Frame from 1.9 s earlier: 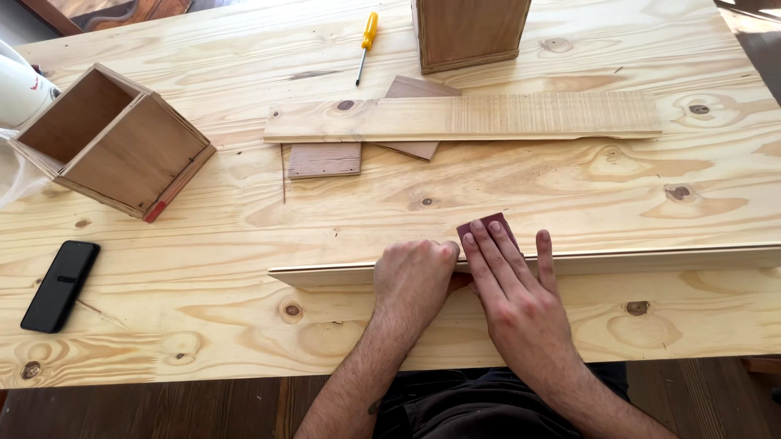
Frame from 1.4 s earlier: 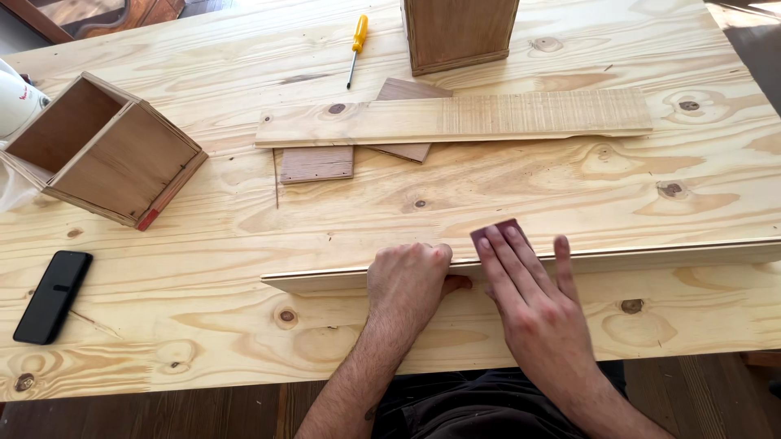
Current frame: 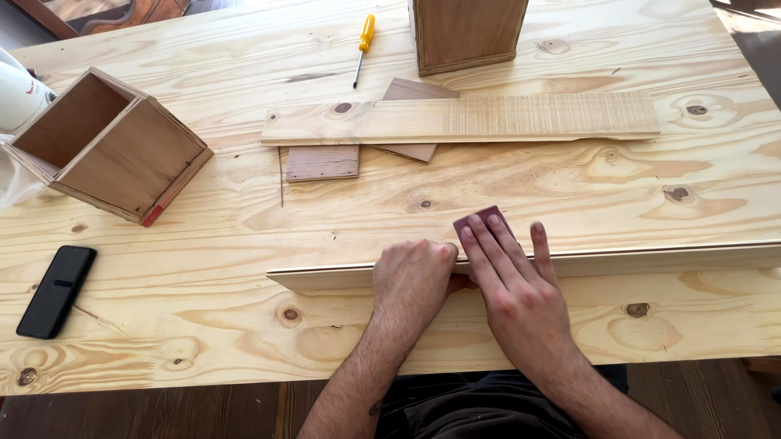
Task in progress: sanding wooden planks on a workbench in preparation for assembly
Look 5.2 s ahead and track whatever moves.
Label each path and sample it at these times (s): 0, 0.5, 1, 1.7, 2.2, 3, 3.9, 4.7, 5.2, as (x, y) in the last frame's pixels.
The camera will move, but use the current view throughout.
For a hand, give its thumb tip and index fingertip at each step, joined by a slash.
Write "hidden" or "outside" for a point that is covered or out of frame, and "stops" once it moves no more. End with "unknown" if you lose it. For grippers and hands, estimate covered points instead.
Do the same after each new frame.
long smooth pine plank: (547, 266) (547, 265) (546, 263) (543, 269) (549, 269) (546, 264) (586, 278) (524, 275) (521, 274)
maroon sandpaper piece: (486, 237) (485, 239) (484, 243) (477, 240) (480, 242) (489, 247) (734, 282) (544, 263) (564, 291)
left hand: (457, 269)/(440, 271) (465, 273)/(440, 270) (472, 279)/(439, 270) (459, 272)/(440, 274) (453, 272)/(440, 275) (451, 271)/(440, 274) (503, 299)/(465, 270) (478, 291)/(441, 275) (478, 290)/(437, 277)
right hand: (485, 271)/(465, 231) (487, 274)/(465, 235) (485, 277)/(466, 241) (485, 285)/(457, 236) (490, 279)/(463, 234) (506, 294)/(474, 244) (747, 308)/(739, 268) (553, 298)/(530, 249) (578, 310)/(557, 277)

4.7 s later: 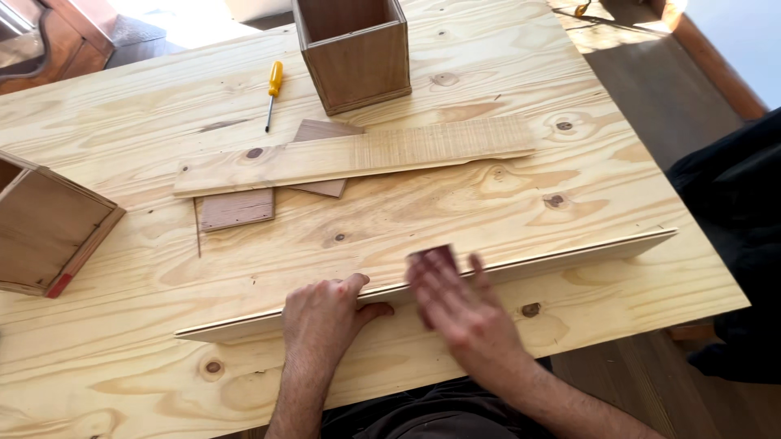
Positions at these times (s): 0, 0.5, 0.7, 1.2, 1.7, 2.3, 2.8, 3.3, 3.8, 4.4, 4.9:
long smooth pine plank: (433, 288) (430, 288) (438, 286) (439, 286) (436, 285) (445, 286) (401, 210) (396, 233) (395, 250) (390, 260) (405, 241)
maroon sandpaper piece: (433, 278) (453, 301) (486, 277) (522, 256) (603, 236) (617, 251) (657, 295) (619, 287) (554, 290) (375, 251) (363, 247)
left hand: (393, 310)/(357, 299) (392, 309)/(354, 302) (393, 309)/(353, 301) (392, 310)/(348, 305) (391, 309)/(347, 304) (394, 308)/(359, 289) (342, 262)/(317, 234) (331, 257)/(323, 237) (343, 294)/(326, 255) (376, 261)/(373, 243) (383, 280)/(383, 247)
right hand: (448, 308)/(416, 268) (471, 316)/(440, 290) (493, 308)/(464, 281) (529, 294)/(503, 255) (596, 264)/(584, 224) (614, 277)/(606, 240) (651, 305)/(643, 295) (614, 309)/(633, 265) (555, 310)/(557, 265) (414, 245)/(394, 212) (434, 215)/(427, 186)

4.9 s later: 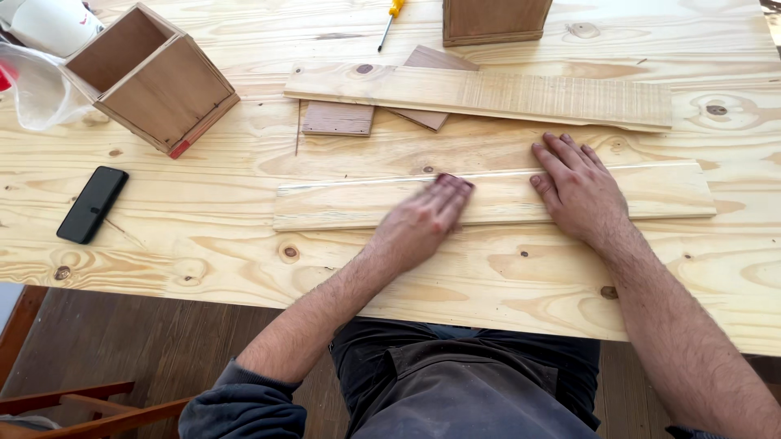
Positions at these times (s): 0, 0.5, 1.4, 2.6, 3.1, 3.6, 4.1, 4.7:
maroon sandpaper piece: (454, 190) (452, 187) (445, 202) (380, 196) (407, 215) (352, 191) (381, 206) (342, 201)
left hand: (464, 228)/(474, 195) (464, 226)/(475, 196) (433, 231)/(459, 203) (381, 229)/(404, 197) (395, 239)/(420, 214) (359, 214)/(372, 188) (369, 235)/(397, 209) (327, 228)/(347, 201)
right hand: (533, 178)/(534, 148) (520, 188)/(531, 145) (515, 198)/(527, 145) stops

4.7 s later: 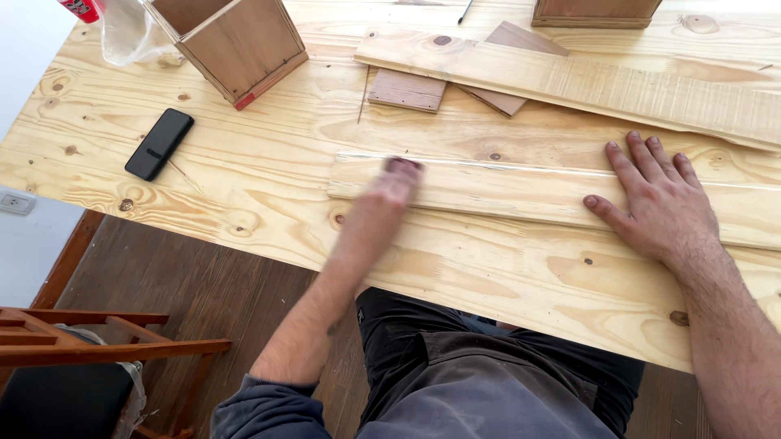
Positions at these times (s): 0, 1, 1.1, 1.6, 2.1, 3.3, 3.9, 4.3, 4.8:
maroon sandpaper piece: (402, 172) (362, 191) (324, 179) (365, 188) (347, 160) (418, 177) (432, 168) (469, 184) (420, 165)
left hand: (383, 198)/(407, 172) (345, 220)/(367, 192) (329, 208)/(344, 179) (342, 213)/(370, 187) (341, 188)/(366, 169) (401, 200)/(423, 182) (409, 197)/(446, 178) (432, 199)/(471, 182) (404, 200)/(443, 175)

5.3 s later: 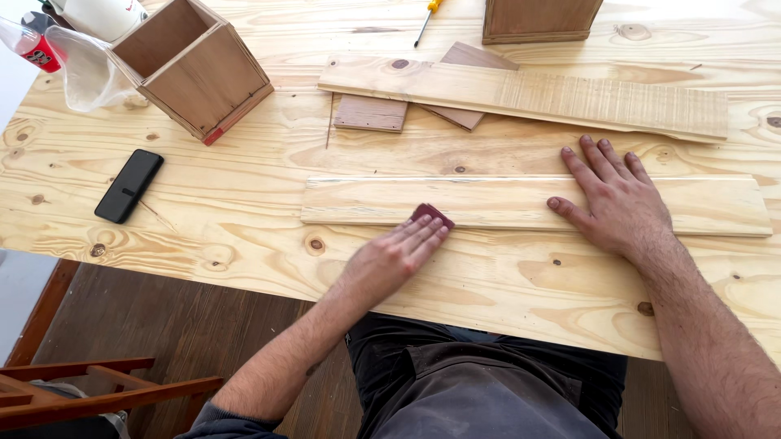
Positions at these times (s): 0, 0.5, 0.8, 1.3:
maroon sandpaper piece: (431, 221) (406, 186) (417, 174) (478, 192)
left hand: (402, 246)/(439, 225) (392, 220)/(427, 194) (408, 203)/(437, 180) (456, 213)/(484, 197)

